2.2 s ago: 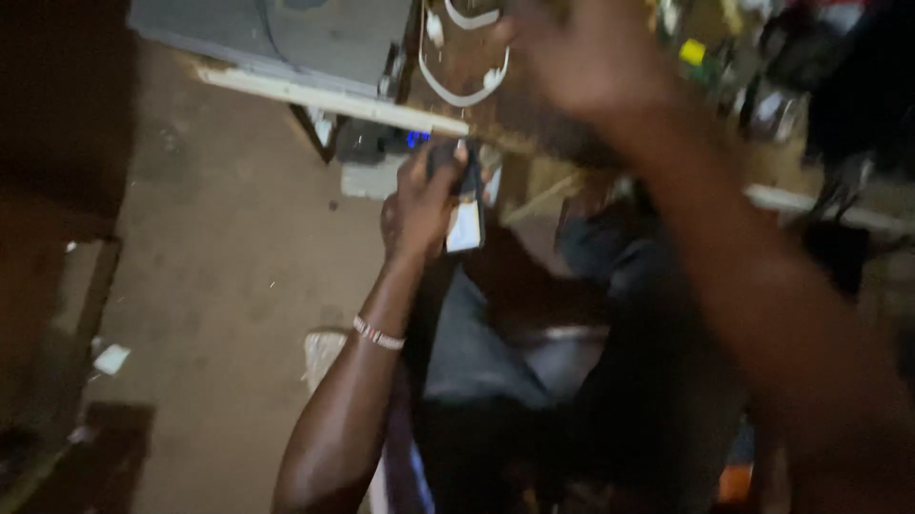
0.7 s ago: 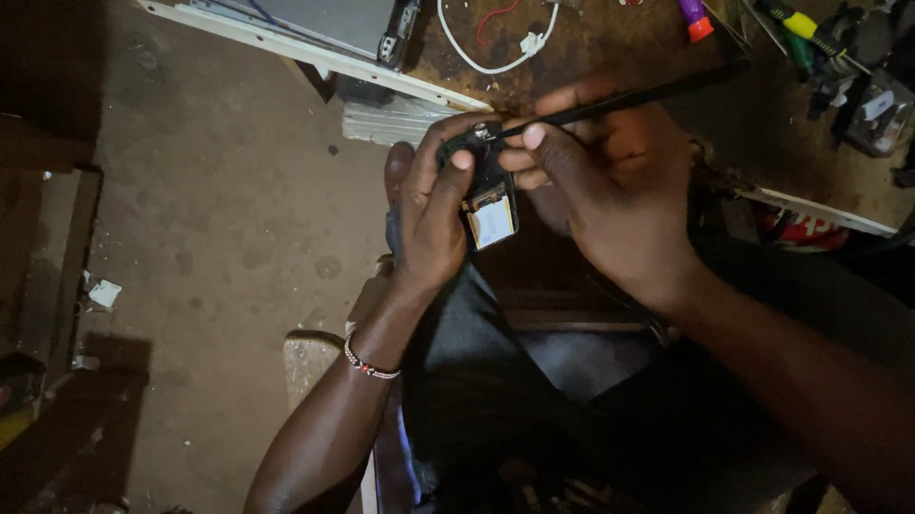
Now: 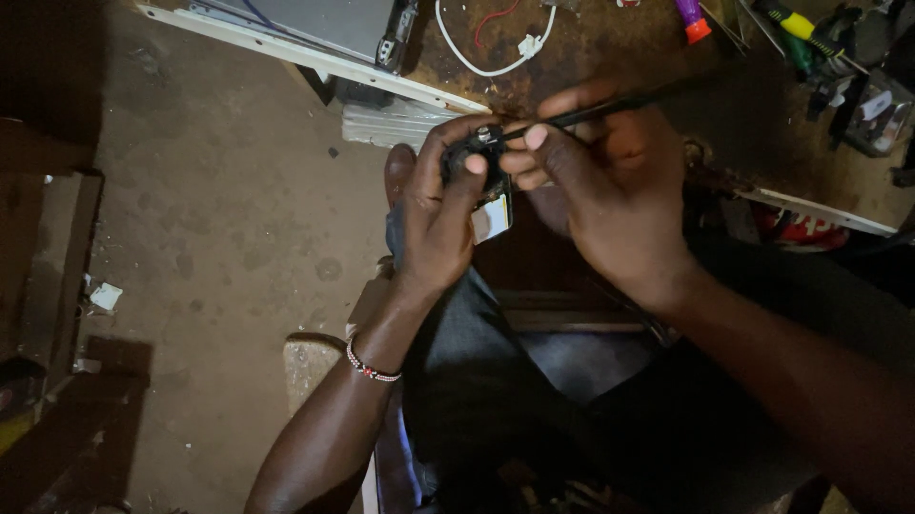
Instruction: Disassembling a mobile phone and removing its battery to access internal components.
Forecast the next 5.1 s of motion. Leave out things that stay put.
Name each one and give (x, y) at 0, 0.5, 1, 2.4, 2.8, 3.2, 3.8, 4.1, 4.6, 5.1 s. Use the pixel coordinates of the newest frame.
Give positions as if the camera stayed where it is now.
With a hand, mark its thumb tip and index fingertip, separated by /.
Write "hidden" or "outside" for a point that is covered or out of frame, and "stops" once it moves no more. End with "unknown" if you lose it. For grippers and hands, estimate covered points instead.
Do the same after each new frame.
small black phone with exposed battery: (486, 184) (481, 192) (479, 190) (478, 187) (479, 190) (474, 192) (473, 198) stops
long thin black tool: (623, 103) (608, 130) (620, 107) (606, 143) (599, 154) (595, 158) (578, 192) (577, 196) (571, 198) (567, 212)
left hand: (472, 155)/(495, 127) (460, 143)/(485, 140) (450, 157)/(478, 136) (469, 155)/(485, 134) (464, 156)/(480, 142) (450, 153)/(461, 141) (460, 157)/(475, 149) (460, 153)/(477, 151) (452, 153)/(466, 146) (456, 160)/(469, 148)
right hand: (535, 128)/(545, 111) (520, 144)/(519, 137) (534, 135)/(547, 116) (529, 143)/(552, 129) (526, 155)/(550, 140) (526, 153)/(547, 141) (508, 179)/(532, 171) (507, 183)/(521, 174) (503, 182)/(514, 171) (502, 190)/(493, 181)

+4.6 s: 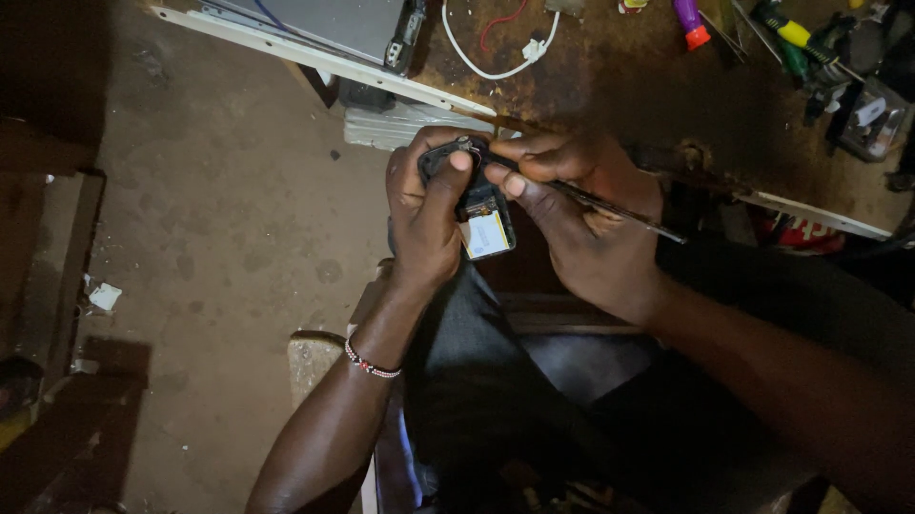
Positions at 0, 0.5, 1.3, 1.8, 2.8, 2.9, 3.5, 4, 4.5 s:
long thin black tool: (580, 196) (575, 209) (565, 224) (611, 181) (509, 169) (510, 169) (513, 176) (535, 178) (558, 180)
right hand: (514, 180)/(524, 169) (512, 187)/(504, 179) (512, 188)/(509, 197) (549, 181)/(566, 156) (530, 202)/(505, 160) (529, 200)/(514, 168) (536, 198)/(505, 156) (573, 168)/(560, 145) (508, 180)/(521, 170)

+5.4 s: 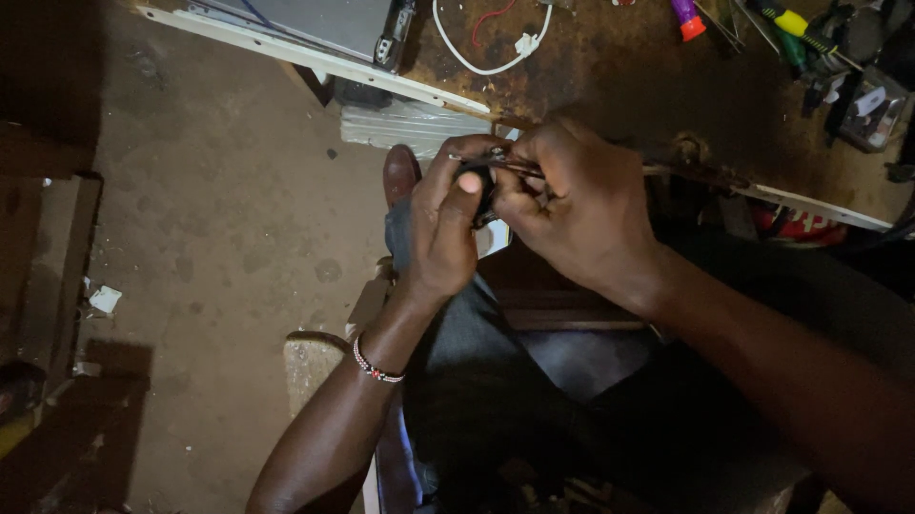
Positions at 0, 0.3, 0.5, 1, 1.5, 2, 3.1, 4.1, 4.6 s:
long thin black tool: (543, 171) (544, 168) (548, 171) (550, 168) (552, 171) (560, 170) stops
left hand: (470, 176)/(504, 152) (475, 181)/(499, 156) (477, 183)/(497, 156) (478, 179)/(504, 161) (483, 178)/(503, 164) (490, 180)/(502, 165) (498, 182)/(506, 161) stops
right hand: (512, 178)/(523, 167) (504, 165)/(522, 168) (502, 169)/(527, 161) (496, 174)/(527, 159) (516, 172)/(521, 159) (510, 179)/(523, 143) (516, 177)/(529, 153) (515, 185)/(523, 157) (516, 184)/(523, 159)

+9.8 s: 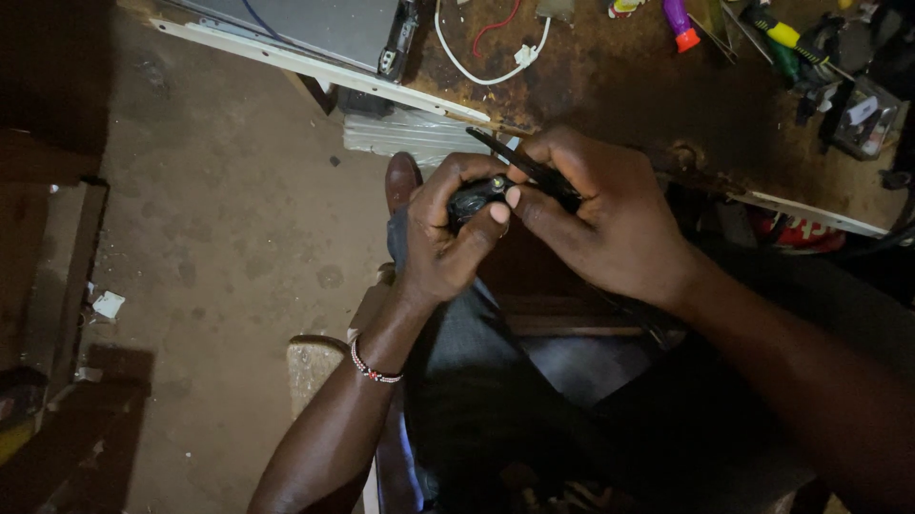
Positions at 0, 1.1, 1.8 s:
long thin black tool: (552, 183) (553, 183) (582, 131)
left hand: (503, 203)/(510, 175) (506, 203)/(513, 177) (489, 182)/(499, 162)
right hand: (513, 191)/(517, 170) (516, 192)/(522, 169) (556, 147)/(535, 147)

